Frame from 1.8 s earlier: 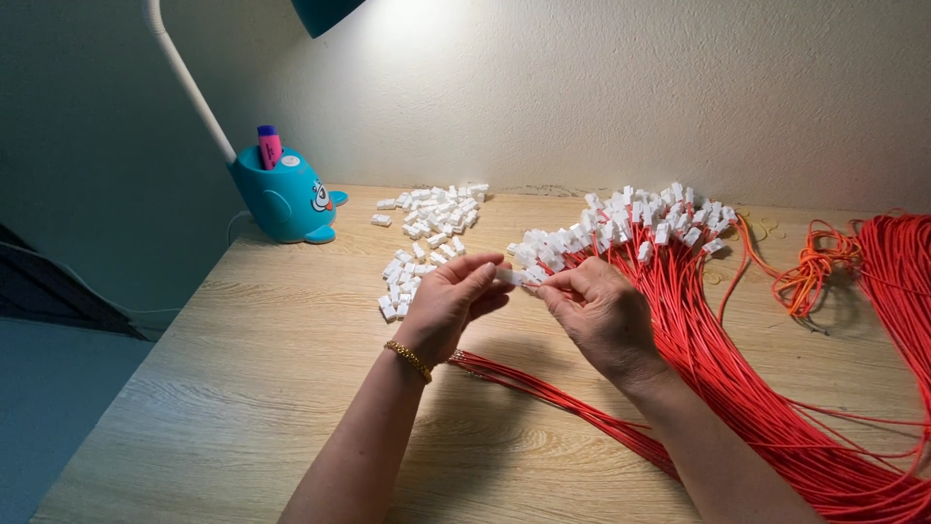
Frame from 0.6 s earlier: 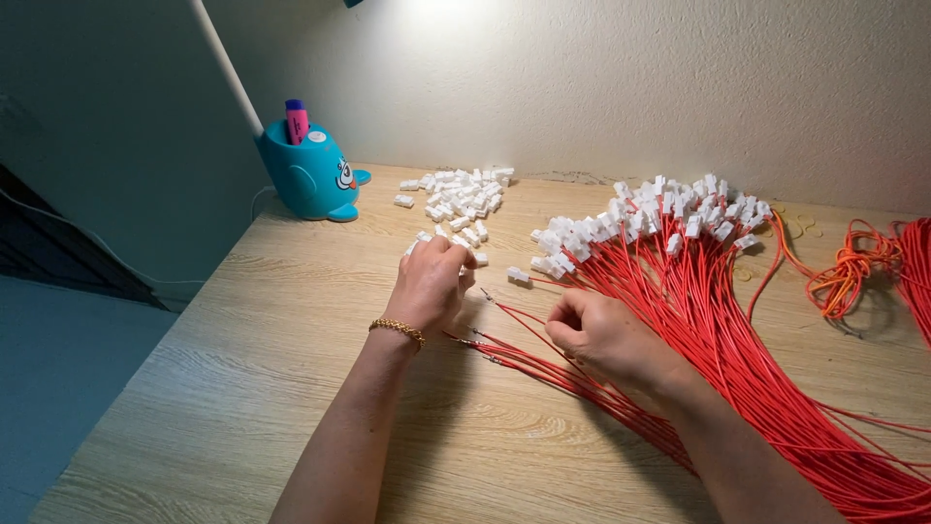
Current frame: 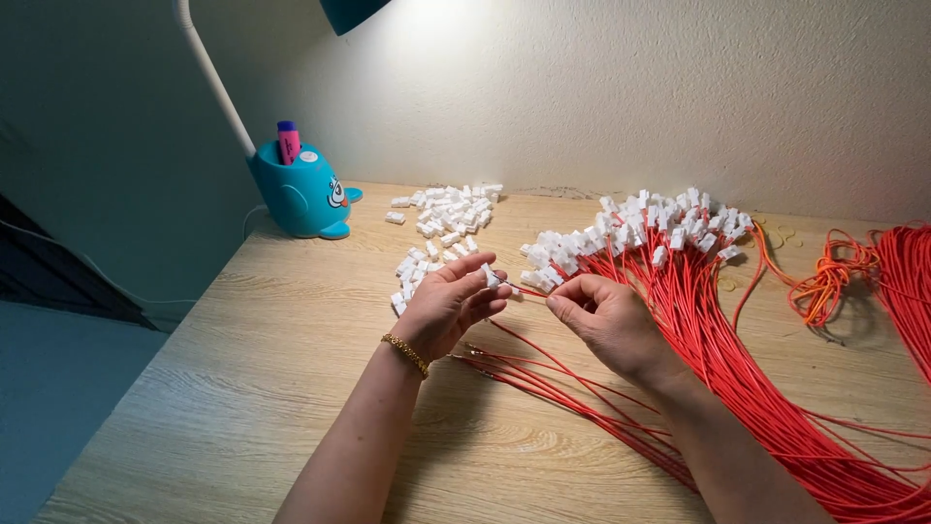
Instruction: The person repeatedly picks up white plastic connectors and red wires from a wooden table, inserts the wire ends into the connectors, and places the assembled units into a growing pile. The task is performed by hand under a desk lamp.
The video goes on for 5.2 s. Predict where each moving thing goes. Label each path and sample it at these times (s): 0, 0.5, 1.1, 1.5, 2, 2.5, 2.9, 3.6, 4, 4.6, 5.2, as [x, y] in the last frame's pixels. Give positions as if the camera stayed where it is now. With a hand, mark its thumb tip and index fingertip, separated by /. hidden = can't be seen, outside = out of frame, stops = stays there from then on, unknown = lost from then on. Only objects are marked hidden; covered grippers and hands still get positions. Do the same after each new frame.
white plastic connector: [490, 277] [482, 268] [498, 272] [496, 273] [499, 275] [499, 279] [511, 290] [519, 287] [522, 288] [521, 286] [501, 280]
red wire with metal terminal: [534, 293] [536, 287] [546, 282] [547, 282] [548, 285] [548, 291] [543, 294] [541, 291] [540, 292] [544, 288] [561, 282]
left hand: [485, 274]/[493, 257] [488, 269]/[487, 253] [493, 278]/[495, 263] [485, 271]/[494, 261] [486, 272]/[497, 262] [487, 275]/[499, 267] [500, 283]/[512, 277] [513, 280]/[519, 274] [515, 282]/[521, 276] [529, 294]/[529, 274] [505, 286]/[508, 269]
right hand: [552, 302]/[550, 300] [557, 299]/[557, 289] [563, 293]/[564, 286] [565, 294]/[564, 287] [566, 292]/[567, 293] [566, 297]/[567, 299] [562, 297]/[560, 294] [553, 297]/[556, 296] [548, 299]/[552, 295] [553, 293]/[555, 291] [574, 287]/[575, 284]

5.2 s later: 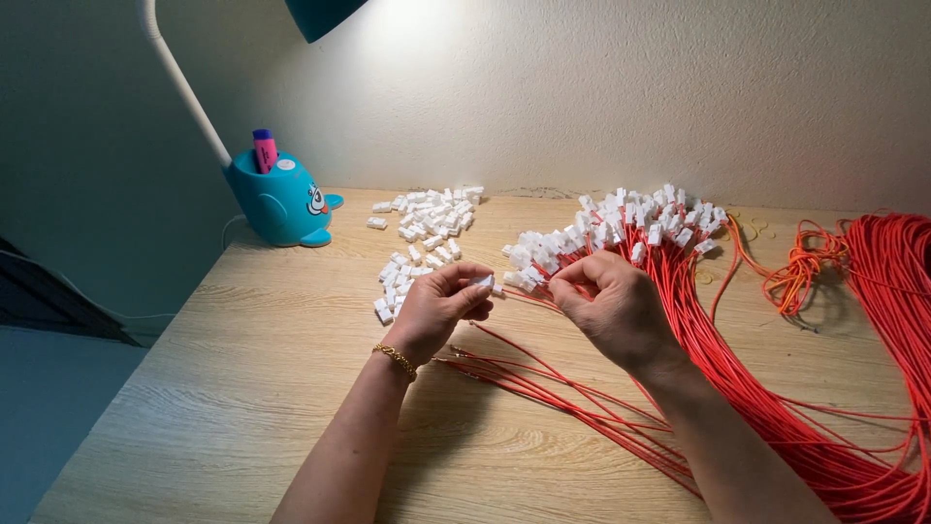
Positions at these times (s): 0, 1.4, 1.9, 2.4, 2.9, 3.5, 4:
white plastic connector: [484, 282] [510, 296] [509, 289] [487, 288] stops
red wire with metal terminal: [543, 282] [527, 296] [526, 290] [518, 297] [526, 293] [519, 285] [516, 293]
left hand: [489, 288]/[491, 272] [515, 302]/[520, 284] [515, 297]/[518, 280] [490, 294]/[492, 278] [513, 295]/[517, 295] [486, 293]/[500, 278] [488, 290]/[497, 270]
right hand: [556, 287]/[557, 285] [536, 299]/[539, 300] [535, 298]/[537, 295] [531, 301]/[532, 301] [535, 301]/[536, 297] [532, 288]/[529, 288] [527, 296]/[531, 292]

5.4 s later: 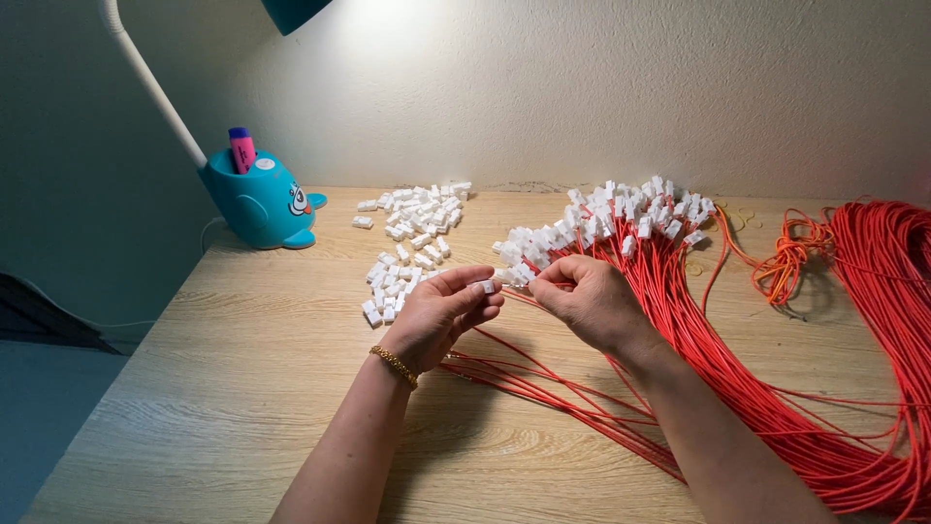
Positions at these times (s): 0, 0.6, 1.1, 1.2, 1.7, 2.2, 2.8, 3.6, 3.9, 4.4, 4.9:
white plastic connector: [487, 287] [500, 292] [507, 297] [508, 289] hidden hidden hidden hidden hidden hidden hidden
white plastic connector: hidden hidden hidden hidden hidden hidden [475, 270] [483, 281] [486, 286] [493, 291] [500, 298]
red wire with metal terminal: [499, 341] [499, 341] [499, 341] [499, 341] [499, 341] [483, 309] [520, 275] [515, 286] [516, 290] [515, 295] [518, 300]
left hand: [484, 289]/[491, 271] [496, 292]/[508, 277] [503, 299]/[512, 283] [501, 291]/[505, 269] [404, 265]/[408, 254] [443, 285]/[439, 287] [469, 273]/[476, 260] [475, 283]/[480, 276] [475, 285]/[484, 275] [482, 290]/[485, 274] [493, 294]/[497, 283]
right hand: [534, 294]/[536, 295] [525, 303]/[530, 304] [518, 305]/[520, 303] [524, 298]/[524, 291] [497, 333]/[505, 318] [492, 317]/[500, 320] [525, 279]/[524, 276] [527, 290]/[528, 289] [525, 297]/[528, 295] [524, 306]/[527, 305] [525, 306]/[526, 306]

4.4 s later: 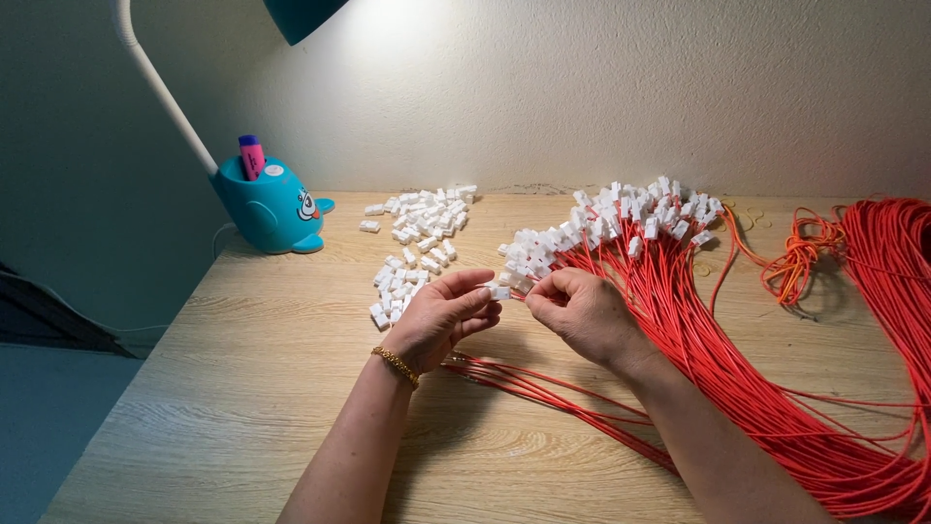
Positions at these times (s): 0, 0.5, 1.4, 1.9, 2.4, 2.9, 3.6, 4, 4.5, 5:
white plastic connector: [499, 293] [506, 299] [517, 280] hidden hidden hidden hidden hidden hidden hidden
white plastic connector: hidden hidden hidden hidden hidden [457, 276] [484, 288] [499, 294] [492, 292] [503, 294]
red wire with metal terminal: hidden hidden hidden hidden [477, 364] [499, 307] [517, 289] [521, 292] stops
left hand: [488, 292]/[492, 276] [499, 295]/[503, 285] [488, 280]/[488, 260] [437, 303]/[424, 288] [440, 303]/[438, 293] [457, 286]/[460, 264] [481, 292]/[488, 270] [495, 295]/[501, 279] [486, 295]/[491, 270] [492, 298]/[490, 272]
right hand: [530, 307]/[533, 306] [531, 307]/[532, 307] [538, 285]/[536, 278] [505, 351]/[512, 352] [492, 365]/[502, 364] [519, 317]/[507, 315] [530, 291]/[529, 293] [533, 299]/[536, 301] stops

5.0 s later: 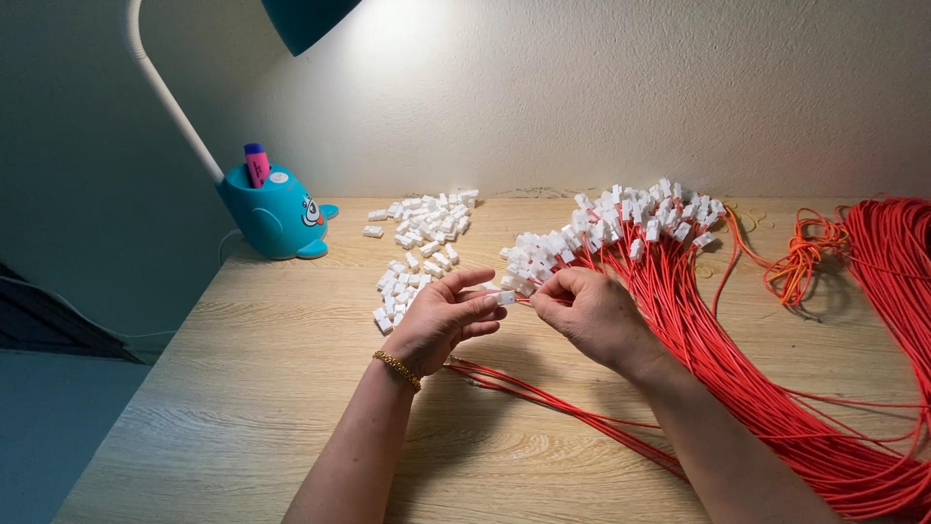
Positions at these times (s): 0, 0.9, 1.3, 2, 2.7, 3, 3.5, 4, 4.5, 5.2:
white plastic connector: hidden hidden hidden hidden [464, 274] [458, 274] [463, 279] [464, 279] [472, 275] [478, 288]
red wire with metal terminal: hidden hidden hidden hidden [488, 362] [479, 362] [510, 299] [518, 285] [519, 284] [520, 296]
left hand: [494, 301]/[492, 275] [501, 304]/[500, 275] [433, 275]/[428, 249] [425, 301]/[420, 296] [464, 284]/[464, 260] [460, 285]/[458, 261] [464, 284]/[463, 266] [463, 287]/[466, 263] [463, 278]/[472, 266] [464, 273]/[484, 282]
right hand: [536, 306]/[539, 305] [531, 310]/[532, 309] [570, 278]/[579, 254] [503, 374]/[522, 379] [502, 347]/[511, 352] [490, 370]/[503, 371] [532, 313]/[523, 311] [534, 290]/[534, 294] [536, 287]/[535, 297] [537, 307]/[540, 314]

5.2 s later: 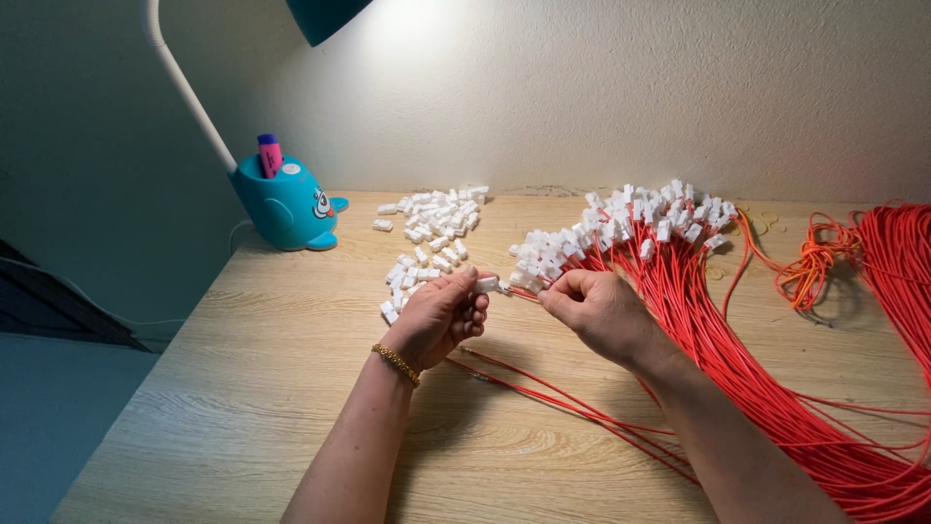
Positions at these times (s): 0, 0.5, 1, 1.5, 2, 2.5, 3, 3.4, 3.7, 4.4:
white plastic connector: [487, 284] [491, 291] [497, 292] [506, 291] hidden hidden hidden hidden hidden hidden
white plastic connector: hidden hidden hidden hidden hidden hidden hidden [459, 266] [470, 268] [488, 272]
red wire with metal terminal: [496, 361] [496, 361] [496, 361] [496, 361] [496, 361] [486, 354] [484, 361] [498, 320] [521, 295] [526, 292]
left hand: [474, 268]/[493, 278] [483, 271]/[499, 284] [487, 271]/[506, 282] [495, 269]/[516, 281] [420, 252]/[420, 243] [440, 296]/[435, 273] [445, 291]/[444, 294] [463, 278]/[463, 249] [467, 264]/[468, 253] [474, 264]/[479, 260]
right hand: [547, 303]/[549, 311] [542, 308]/[542, 317] [541, 301]/[539, 305] [535, 299]/[538, 301] [591, 270]/[591, 263] [502, 354]/[515, 357] [498, 366]/[514, 365] [514, 333]/[523, 334] [542, 306]/[531, 303] [542, 297]/[539, 304]

